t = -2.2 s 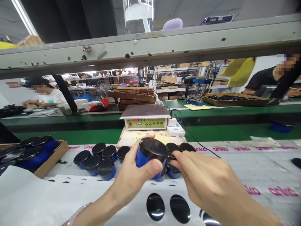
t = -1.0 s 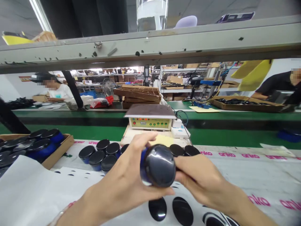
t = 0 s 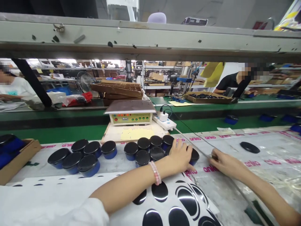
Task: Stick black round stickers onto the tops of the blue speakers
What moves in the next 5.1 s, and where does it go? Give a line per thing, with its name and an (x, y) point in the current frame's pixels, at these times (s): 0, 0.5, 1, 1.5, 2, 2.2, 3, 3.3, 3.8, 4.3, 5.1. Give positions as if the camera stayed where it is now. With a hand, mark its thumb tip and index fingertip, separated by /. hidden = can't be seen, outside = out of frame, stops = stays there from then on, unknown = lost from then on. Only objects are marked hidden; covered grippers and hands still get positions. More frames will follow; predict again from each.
blue speaker with black top: (142, 159) (142, 159) (142, 159) (142, 159) (142, 159) (139, 162) (130, 168) (114, 167) (105, 163) stops
blue speaker with black top: (131, 151) (131, 151) (131, 151) (131, 151) (131, 151) (131, 151) (131, 151) (128, 152) (138, 156) stops
blue speaker with black top: (157, 154) (157, 154) (157, 154) (157, 154) (156, 163) (158, 163) (161, 162) stops
black round sticker: (152, 219) (152, 219) (152, 219) (152, 219) (152, 219) (152, 219) (152, 219) (152, 219) (152, 219) outside (177, 179)
left hand: (198, 172)/(191, 147) (160, 167)/(158, 146) (157, 149)/(159, 137) (160, 150)/(158, 137) (148, 146)/(146, 136) (143, 139)/(142, 131) (138, 182)/(140, 157) (112, 176)/(117, 155) (109, 179)/(112, 158) (99, 218)/(102, 185) (106, 198)/(109, 175)
right hand: (210, 156)/(214, 159) (166, 159)/(167, 143) (171, 144)/(169, 137) (170, 144)/(164, 138) (151, 155)/(149, 150) (137, 172)/(138, 150) (133, 170)/(127, 155) (127, 162)/(123, 142) (140, 163)/(133, 154) outside (177, 173)/(178, 170)

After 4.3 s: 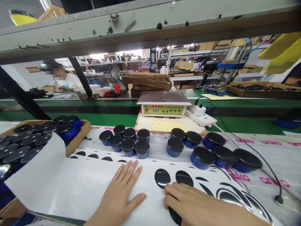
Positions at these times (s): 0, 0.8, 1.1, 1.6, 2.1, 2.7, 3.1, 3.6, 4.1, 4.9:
blue speaker with black top: (192, 139) (192, 139) (192, 139) (200, 137) (221, 178) (187, 206) (163, 208) stops
black round sticker: (175, 215) (231, 181) (245, 162) outside (249, 158) (209, 170) (182, 203) (164, 208) stops
left hand: (142, 193)/(142, 167) (150, 179)/(150, 159) (185, 150)/(188, 140) (204, 145)/(206, 132) (219, 199)/(219, 147) (187, 213)/(179, 176) outside/(159, 182) outside/(160, 186) outside/(160, 185) outside/(160, 183)
right hand: (191, 224)/(170, 213) (240, 176)/(238, 173) (263, 172)/(269, 171) outside (227, 188)/(257, 180) (198, 200)/(222, 189) (192, 196)/(191, 201) (174, 197)/(175, 207) (171, 197)/(173, 206) (169, 192)/(173, 195)

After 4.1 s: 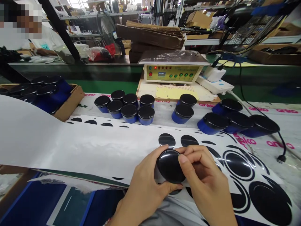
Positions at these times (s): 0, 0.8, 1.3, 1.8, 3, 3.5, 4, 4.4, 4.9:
blue speaker with black top: (261, 126) (261, 126) (261, 126) (261, 126) (176, 157) (167, 157) (175, 159) stops
blue speaker with black top: (170, 166) (171, 166) (143, 84) (132, 71) (119, 78) stops
black round sticker: (171, 166) (172, 165) (140, 88) hidden (116, 76) stops
black round sticker: (217, 171) (217, 171) (217, 171) (217, 171) (217, 171) (223, 168) (212, 170) (179, 158) (177, 157)
left hand: (180, 184)/(167, 147) (177, 181)/(167, 146) (147, 99)/(148, 81) (155, 82)/(152, 75) (180, 166)/(181, 134) (173, 165)/(163, 139) (180, 174)/(171, 141) (180, 176)/(170, 143) (181, 174)/(170, 143)
right hand: (182, 157)/(184, 165) (180, 153)/(181, 156) (216, 157)/(210, 147) (243, 159)/(237, 155) (225, 173)/(218, 145) (224, 177)/(230, 183) (226, 171)/(228, 173) (192, 148)/(194, 161) (187, 149)/(190, 159)

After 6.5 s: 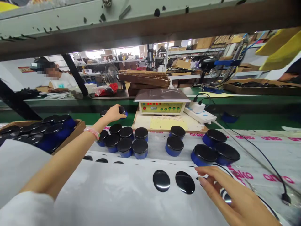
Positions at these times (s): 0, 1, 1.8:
blue speaker with black top: (174, 146) (183, 151) (175, 155)
left hand: (125, 116)/(121, 108) (192, 165)/(181, 143) (184, 171)/(177, 143)
right hand: (201, 181)/(195, 169) (176, 130)/(173, 121) (178, 152)/(171, 140)

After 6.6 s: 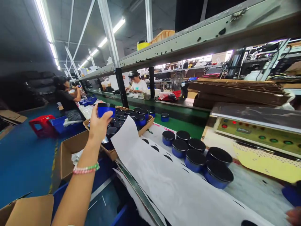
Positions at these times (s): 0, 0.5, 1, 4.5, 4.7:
blue speaker with black top: (106, 111) (102, 125) hidden hidden hidden
left hand: (113, 112)/(102, 104) (107, 123)/(106, 126) (228, 170)/(231, 157) outside outside

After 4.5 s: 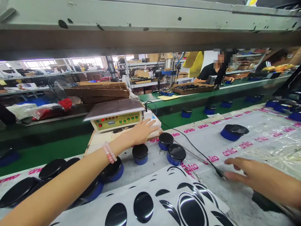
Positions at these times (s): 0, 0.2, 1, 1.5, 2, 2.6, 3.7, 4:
blue speaker with black top: (140, 154) (140, 155) (111, 170) (111, 170) outside outside outside outside
black round sticker: (116, 217) (116, 217) (116, 217) (116, 217) outside hidden outside outside
left hand: (144, 135)/(159, 129) (119, 166)/(147, 154) unknown
right hand: (225, 167)/(223, 166) (198, 151)/(195, 147) (150, 147)/(145, 134) (138, 170)/(134, 159) outside unknown

